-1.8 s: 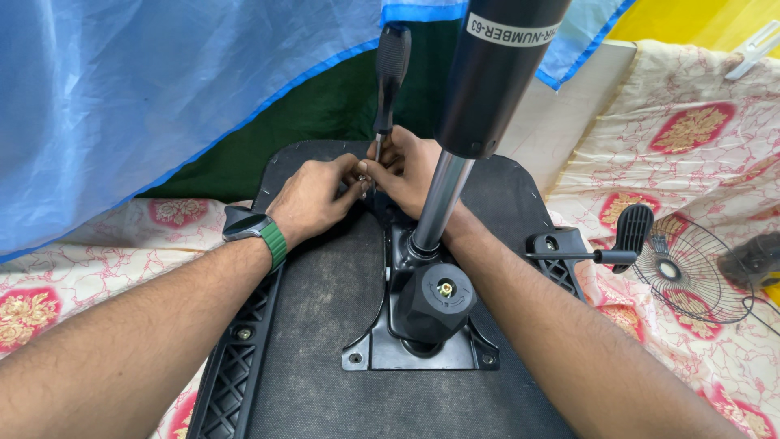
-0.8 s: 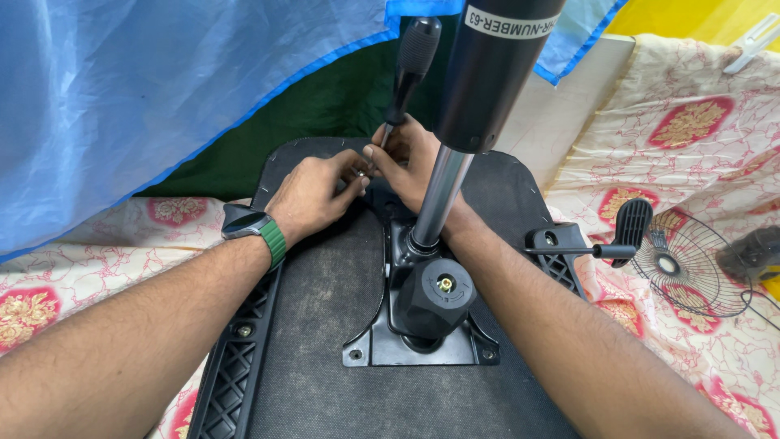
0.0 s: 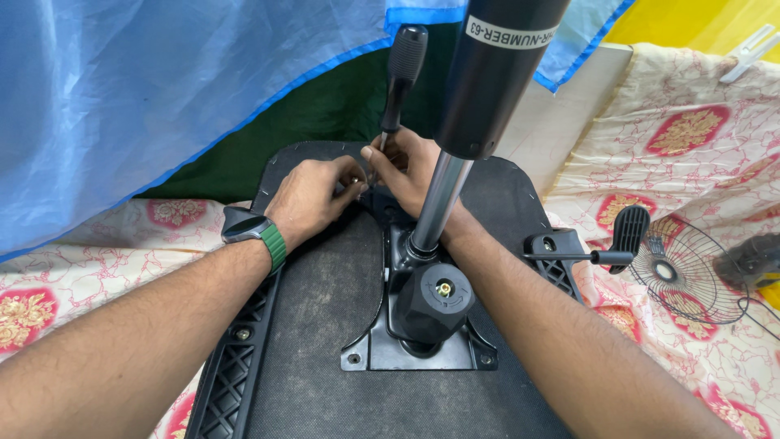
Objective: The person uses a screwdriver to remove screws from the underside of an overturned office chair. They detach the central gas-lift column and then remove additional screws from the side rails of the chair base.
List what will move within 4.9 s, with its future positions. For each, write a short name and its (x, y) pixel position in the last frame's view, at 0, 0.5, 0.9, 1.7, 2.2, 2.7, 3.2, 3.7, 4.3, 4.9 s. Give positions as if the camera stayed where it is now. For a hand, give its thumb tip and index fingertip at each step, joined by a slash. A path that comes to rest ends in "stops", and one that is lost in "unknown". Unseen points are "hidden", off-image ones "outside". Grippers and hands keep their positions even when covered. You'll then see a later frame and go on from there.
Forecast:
large black-handled screwdriver: (392, 110) (384, 142) (413, 155) (532, 207) (388, 210) (302, 227) (273, 227) (216, 226) (188, 229) (140, 277)
small metal screw: (363, 184) (352, 184) (326, 160) (293, 233) (303, 241) (305, 246) (257, 224) (163, 267) (106, 298) (116, 344)
left hand: (361, 188)/(357, 182) (353, 186)/(355, 173) (333, 162)/(334, 154) (296, 237)/(300, 223) (307, 241)/(315, 232) (310, 245)/(318, 235) (245, 221)/(264, 219) (157, 269)/(175, 255) (91, 286)/(113, 326) (110, 354)/(121, 358)
right hand: (368, 152)/(375, 152) (400, 154)/(390, 138) (461, 173)/(456, 179) (496, 201)/(483, 244) (390, 220)/(403, 203) (306, 247)/(325, 221) (256, 256)/(285, 251) (196, 252)/(232, 240) (178, 253)/(208, 238) (134, 302)/(148, 307)

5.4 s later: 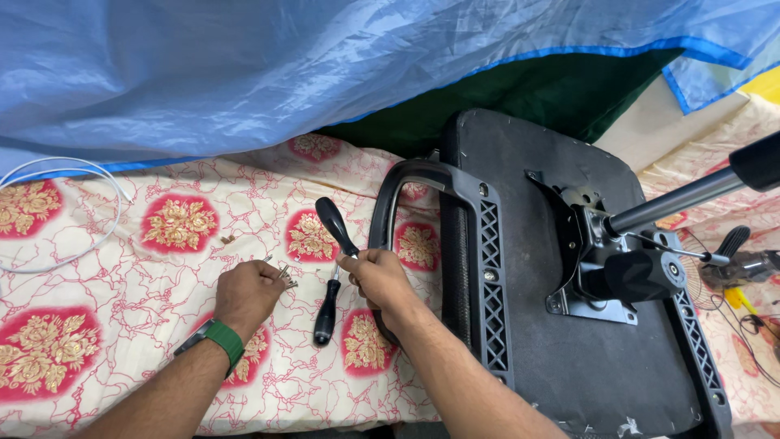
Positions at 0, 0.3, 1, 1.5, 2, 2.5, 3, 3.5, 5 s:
large black-handled screwdriver: (347, 246) (346, 244) (397, 203) (483, 191) (557, 226) (571, 221) (552, 227) (546, 217) (547, 210)
gas-lift column with mounting plate and wheeled base: (741, 173) (741, 173) (741, 173) (741, 173) (741, 173) (741, 173) (709, 179) (699, 183) outside
left hand: (288, 282)/(278, 282) (284, 281)/(274, 281) (331, 242)/(316, 230) (490, 201)/(487, 223) (563, 216)/(547, 239) (583, 222)/(568, 232) (564, 229)/(547, 243) (560, 216)/(541, 229) (558, 210)/(541, 229)
right hand: (339, 259)/(351, 273) (338, 258)/(348, 274) (393, 209)/(385, 236) (493, 209)/(474, 223) (583, 236)/(558, 246) (747, 220)/(761, 219) (680, 166)/(661, 196) (664, 159)/(667, 190) outside

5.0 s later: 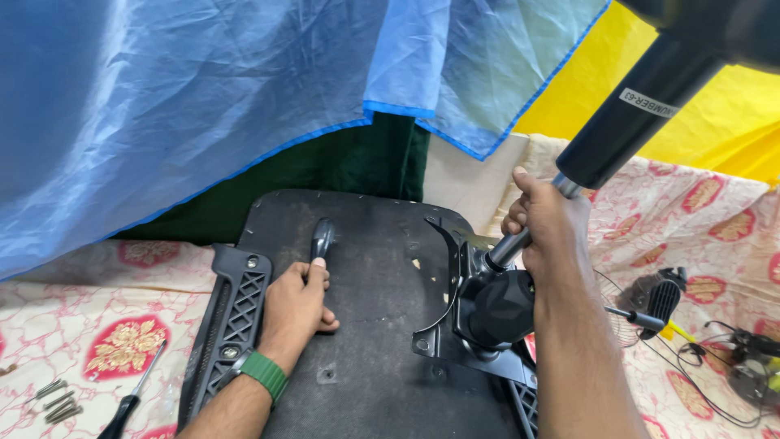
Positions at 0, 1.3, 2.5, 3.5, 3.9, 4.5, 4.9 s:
large black-handled screwdriver: (317, 262) (363, 261) (367, 249) (368, 252) (365, 258) (370, 259) (374, 269)
gas-lift column with mounting plate and wheeled base: (573, 179) (749, 329) (674, 359) (652, 358) (654, 361) (660, 353) (650, 344)
left hand: (321, 260)/(325, 283) (372, 256)/(356, 265) (373, 249)/(371, 265) (374, 250)/(370, 267) (373, 256)/(369, 271) (376, 257)/(369, 270) (381, 273)/(369, 272)
right hand: (519, 170)/(535, 189) (694, 309)/(708, 325) (644, 340)/(655, 354) (627, 342)/(633, 351) (629, 346)/(633, 355) (602, 355)/(624, 378) (469, 260)/(473, 244)

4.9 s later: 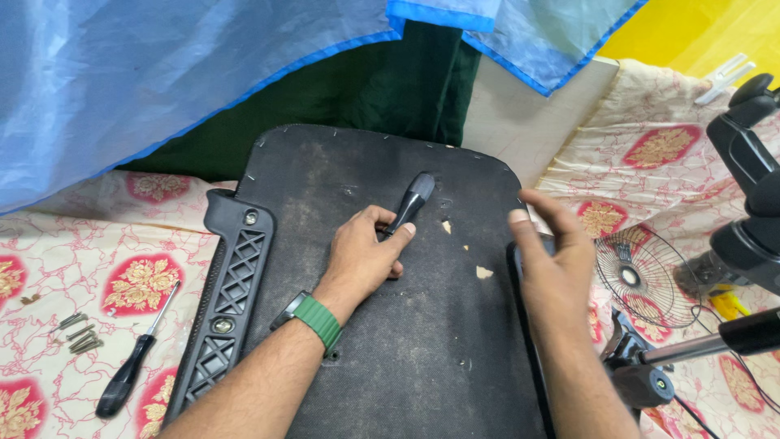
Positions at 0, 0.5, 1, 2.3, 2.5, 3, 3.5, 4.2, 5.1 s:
large black-handled screwdriver: (400, 222) (411, 250) (417, 256) (404, 269) stops
left hand: (408, 229)/(394, 223) (420, 270)/(405, 245) (301, 258)/(253, 192) (259, 205)/(271, 239) (256, 199)/(246, 232) (267, 228)/(273, 257) (263, 299)/(260, 306) (273, 254)/(265, 262) (265, 218)/(261, 249)
right hand: (521, 223)/(529, 202) (415, 233)/(439, 219) (425, 242)/(459, 213) (410, 247)/(442, 210) (410, 247)/(443, 211) (415, 244)/(450, 215) (411, 236)/(445, 217) (426, 233)/(454, 217) (418, 235)/(448, 214)

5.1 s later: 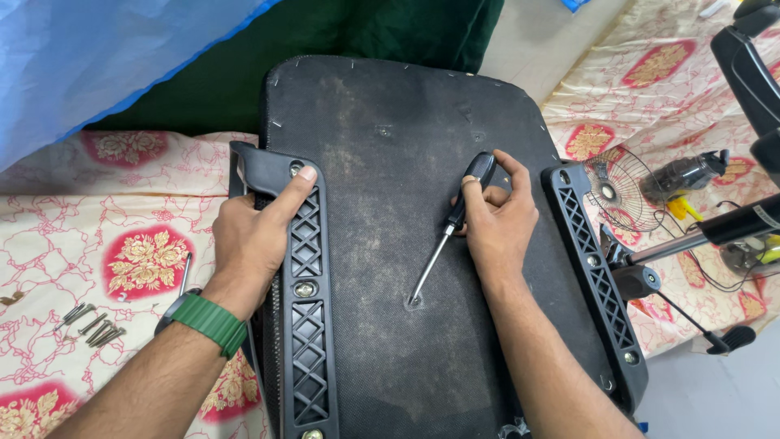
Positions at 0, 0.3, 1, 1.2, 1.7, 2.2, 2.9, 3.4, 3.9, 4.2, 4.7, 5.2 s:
large black-handled screwdriver: (457, 215) (457, 209) (328, 75) (318, 77) (295, 72) (299, 68) (289, 73) (298, 81) (298, 77) (298, 80) (318, 85) (323, 83)
left hand: (308, 176)/(294, 212) (307, 177)/(300, 198) (293, 174)/(299, 152) (293, 175)/(293, 152) (293, 167)/(285, 155) (288, 173)/(285, 156) (275, 170)/(284, 164) (282, 172)/(283, 165) (283, 171)/(278, 160) (283, 166)/(281, 159) (283, 164)/(276, 159) (288, 162)/(283, 160)
right hand: (471, 180)/(494, 156) (472, 171)/(496, 145) (360, 45)/outside (345, 54)/outside (320, 47)/outside (297, 16)/outside (296, 30)/outside (307, 38)/outside (309, 30)/outside (309, 33)/outside (345, 48)/outside (353, 47)/outside

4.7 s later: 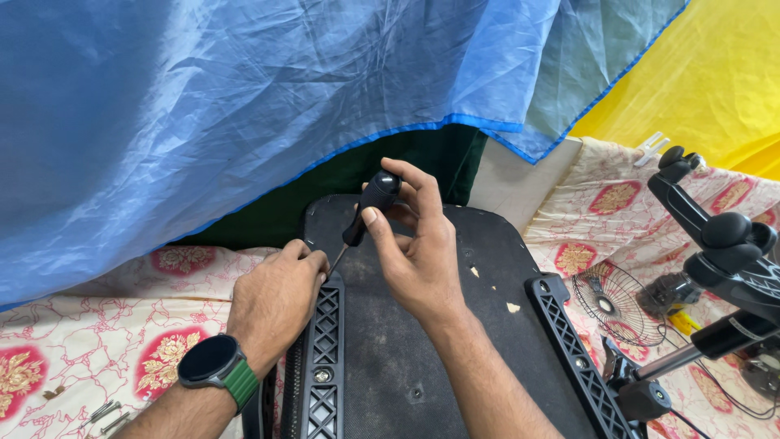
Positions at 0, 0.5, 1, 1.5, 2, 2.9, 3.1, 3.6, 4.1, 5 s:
large black-handled screwdriver: (355, 232) (358, 231) (355, 232) (353, 228) (344, 225) (339, 218) (346, 220) (356, 223) (345, 224) (315, 215)
left hand: (321, 276)/(316, 272) (325, 275)/(321, 272) (303, 278)/(302, 270) (336, 296)/(324, 258) (334, 281)/(327, 270) (333, 279)/(327, 268) (348, 285)/(331, 264) (345, 277)/(333, 264) (334, 279)/(331, 270) (328, 282)/(321, 262)
right hand: (371, 212)/(387, 163) (376, 212)/(397, 164) (374, 210)/(394, 162) (374, 207)/(392, 158) (365, 201)/(385, 155) (346, 198)/(371, 142) (352, 200)/(376, 145) (358, 202)/(379, 147) (354, 204)/(373, 148) (304, 190)/(344, 137)

